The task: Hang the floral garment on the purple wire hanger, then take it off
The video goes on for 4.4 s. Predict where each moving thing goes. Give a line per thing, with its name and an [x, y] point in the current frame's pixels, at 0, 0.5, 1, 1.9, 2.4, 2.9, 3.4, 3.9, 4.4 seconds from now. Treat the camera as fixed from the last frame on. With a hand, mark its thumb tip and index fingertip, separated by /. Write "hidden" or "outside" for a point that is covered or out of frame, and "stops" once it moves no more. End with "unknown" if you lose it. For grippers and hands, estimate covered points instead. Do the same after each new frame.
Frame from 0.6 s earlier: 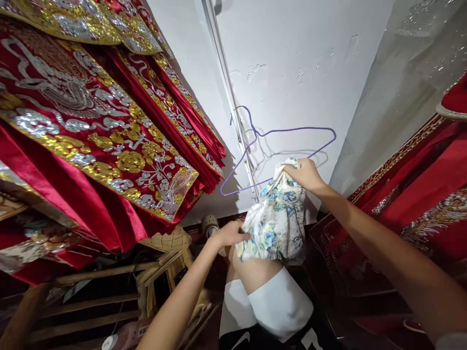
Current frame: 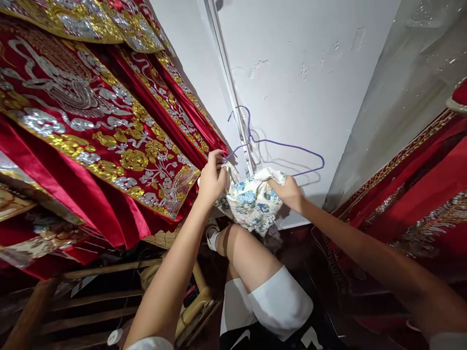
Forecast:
white floral garment: [252, 202] [275, 192] [267, 200] [233, 273] [252, 195] [246, 210] [250, 204] [262, 192] [268, 197]
purple wire hanger: [263, 154] [250, 149] [248, 149] hidden hidden hidden [248, 149] stops
left hand: [222, 173]/[226, 163] [209, 165]/[204, 158] [204, 180]/[208, 178] unknown
right hand: [270, 182]/[270, 180] [292, 159]/[289, 160] [317, 142]/[299, 153] [280, 320]/[243, 223] [303, 230]/[288, 217] [271, 234]/[276, 243] [278, 226]/[282, 240] [262, 230]/[262, 240] [247, 166]/[246, 172]

